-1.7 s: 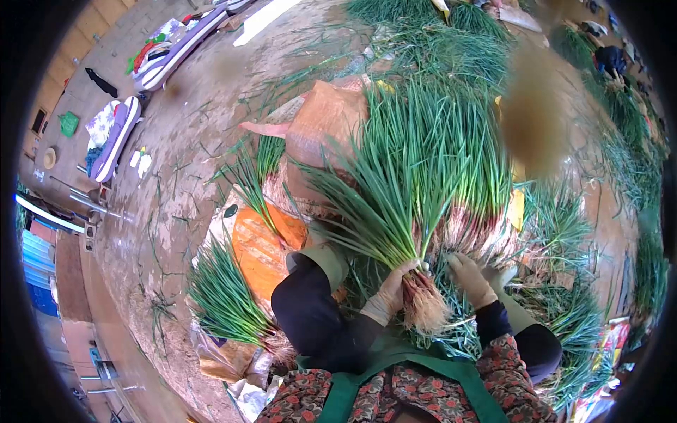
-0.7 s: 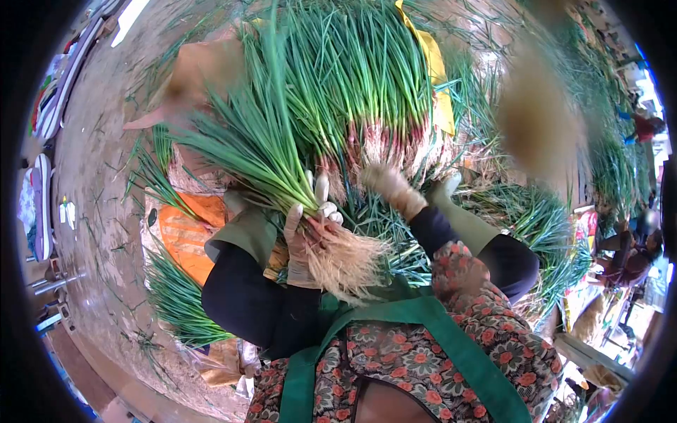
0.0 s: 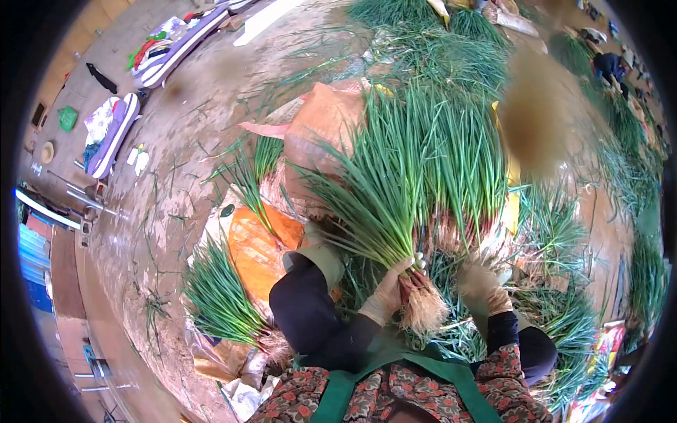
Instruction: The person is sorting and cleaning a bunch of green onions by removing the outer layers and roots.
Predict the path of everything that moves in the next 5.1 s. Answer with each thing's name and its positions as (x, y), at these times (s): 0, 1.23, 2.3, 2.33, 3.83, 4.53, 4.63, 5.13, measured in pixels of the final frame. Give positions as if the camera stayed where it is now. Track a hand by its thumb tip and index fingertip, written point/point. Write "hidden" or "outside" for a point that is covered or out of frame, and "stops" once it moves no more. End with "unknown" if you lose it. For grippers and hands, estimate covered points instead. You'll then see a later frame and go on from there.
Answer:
large bunch of green onions: (385, 227) (391, 265) (386, 255) (384, 255) (395, 245) (400, 246) (398, 246) (392, 245)
left hand: (409, 261)/(418, 261) (410, 299)/(421, 309) (401, 297)/(414, 298) (397, 296)/(412, 296) (408, 272)/(418, 271) (418, 281)/(426, 290) (420, 284)/(427, 295) (403, 280)/(420, 276)
right hand: (466, 275)/(465, 273) (413, 307)/(417, 300) (450, 305)/(451, 303) (459, 293)/(461, 289) (456, 252)/(461, 253) (432, 305)/(428, 296) (442, 282)/(435, 279) (436, 313)/(433, 307)

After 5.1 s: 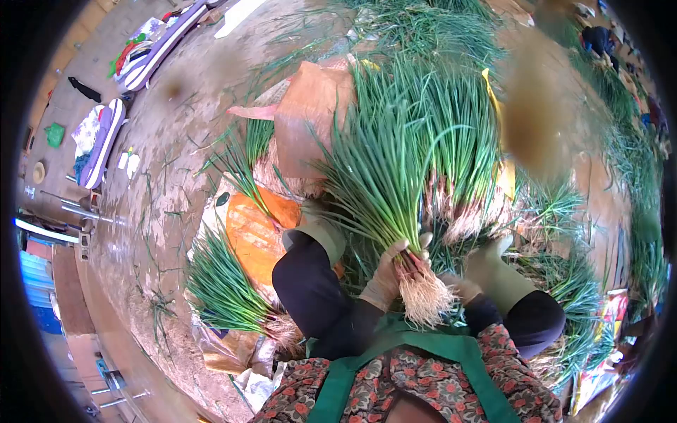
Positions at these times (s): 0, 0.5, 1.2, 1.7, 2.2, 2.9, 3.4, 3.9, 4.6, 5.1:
large bunch of green onions: (391, 209) (389, 202) (403, 219) (400, 213) (400, 215) (399, 211) (402, 211) (395, 205) (393, 212) (397, 205)
left hand: (406, 245)/(423, 240) (399, 236)/(418, 229) (410, 240)/(424, 243) (409, 235)/(425, 231) (414, 238)/(424, 238) (412, 237)/(424, 240) (423, 245)/(433, 260) (410, 240)/(425, 244) (399, 237)/(417, 239) (406, 230)/(422, 229)
right hand: (441, 282)/(438, 276) (448, 213)/(455, 211) (436, 220)/(421, 227) (442, 215)/(449, 209) (489, 211)/(486, 211) (435, 223)/(439, 225) (441, 207)/(435, 210) (467, 209)/(459, 215) (430, 243)/(429, 237) (450, 195)/(453, 201)

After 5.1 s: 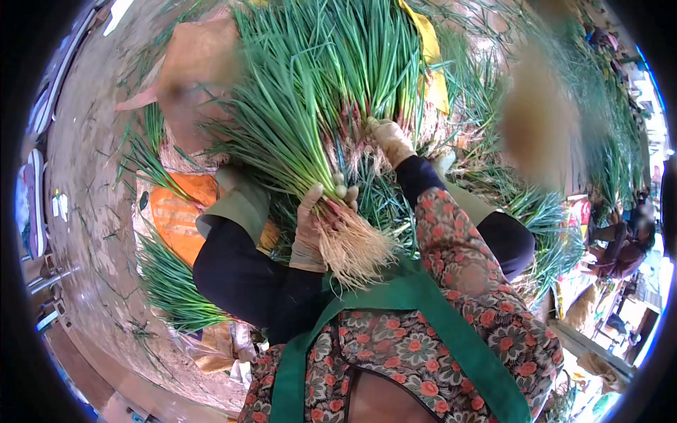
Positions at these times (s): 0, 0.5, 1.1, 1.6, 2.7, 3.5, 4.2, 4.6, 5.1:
large bunch of green onions: (298, 159) (298, 153) (288, 154) (299, 165) (290, 177) (315, 172) (317, 172) (301, 170) (291, 186)
left hand: (317, 186)/(338, 179) (329, 190)/(346, 189) (314, 187)/(335, 177) (322, 190)/(348, 188) (318, 208)/(345, 205) (329, 201)/(351, 193) (338, 200)/(356, 197) (304, 200)/(337, 180) (296, 200)/(321, 174)
right hand: (370, 122)/(376, 129) (345, 179)/(342, 181) (369, 134)/(374, 133) (387, 189)/(383, 181) (370, 190)/(360, 181) (376, 182)/(361, 187) (367, 176)/(368, 179) (367, 180)/(360, 165) (417, 224)/(409, 207)

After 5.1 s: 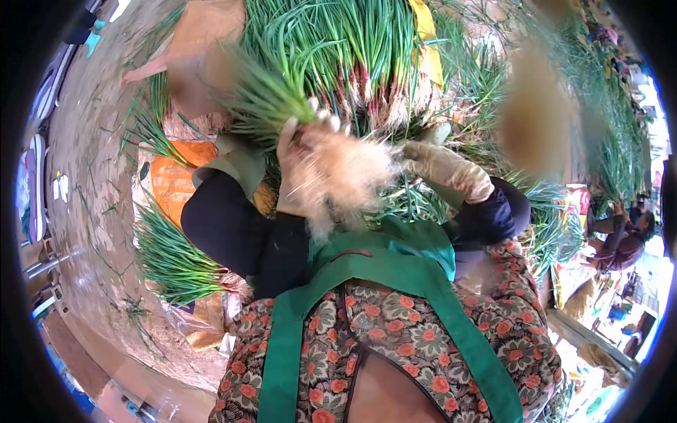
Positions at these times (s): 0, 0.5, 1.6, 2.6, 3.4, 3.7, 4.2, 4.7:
large bunch of green onions: (286, 106) (160, 151) (172, 238) (174, 253) stops
small bunch of green onions: hidden hidden hidden (333, 103) (322, 111) (319, 120) (329, 135) (287, 131)
left hand: (290, 122)/(314, 101) (208, 118)/(219, 107) (190, 255)/(187, 255) (333, 150)/(330, 145) (346, 141)/(342, 138) (334, 154)/(323, 155) (344, 170)/(335, 169) (301, 153)/(303, 159)
right hand: (406, 154)/(400, 145) (352, 191)/(341, 169) (361, 77)/(369, 81) (347, 147)/(349, 152) (355, 167)/(355, 156) (381, 185)/(384, 169) (352, 143)/(348, 145) (382, 175)/(377, 172)

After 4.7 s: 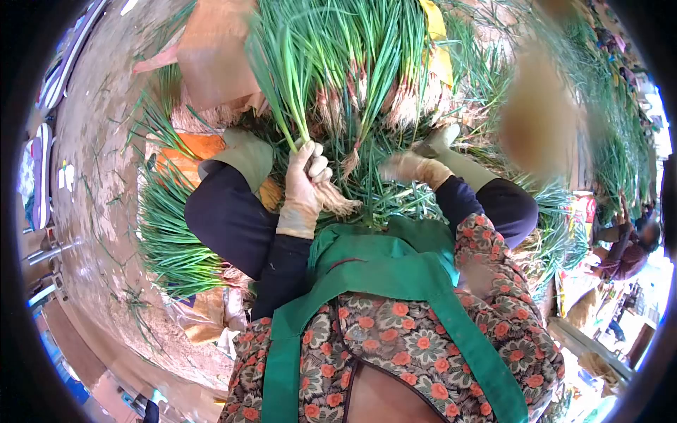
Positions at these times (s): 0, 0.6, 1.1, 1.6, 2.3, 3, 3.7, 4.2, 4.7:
small bunch of green onions: (295, 122) (304, 128) (306, 128) (315, 135) (301, 130) (300, 132) (325, 127) (320, 106) (322, 115)
left hand: (309, 143)/(310, 150) (335, 158)/(333, 156) (321, 162)/(319, 156) (343, 169)/(348, 171) (318, 151)/(328, 153) (326, 155)/(327, 151) (350, 156)/(349, 162) (330, 146)/(332, 154) (338, 151)/(348, 144)
right hand: (389, 172)/(385, 169) (354, 124)/(353, 128) (325, 153)/(323, 150) (349, 150)/(350, 154) (365, 121)/(367, 125) (397, 192)/(400, 188) (356, 141)/(360, 140) (401, 91)/(405, 88) (397, 131)/(397, 112)

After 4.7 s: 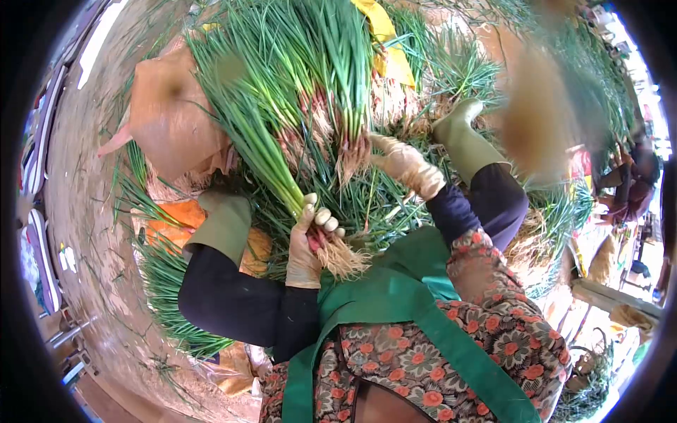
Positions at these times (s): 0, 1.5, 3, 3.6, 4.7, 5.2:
small bunch of green onions: (277, 174) (279, 181) (290, 187) (278, 184) (194, 224) (120, 314)
left hand: (304, 208)/(313, 198) (306, 200)/(315, 194) (308, 209)/(319, 198) (311, 205)/(310, 188) (231, 236)/(224, 208) (140, 301)/(139, 290)
right hand: (363, 163)/(360, 140) (343, 149)/(351, 150) (334, 208)/(342, 214) (321, 215)/(310, 199) (349, 186)/(335, 163) (389, 149)/(383, 147)

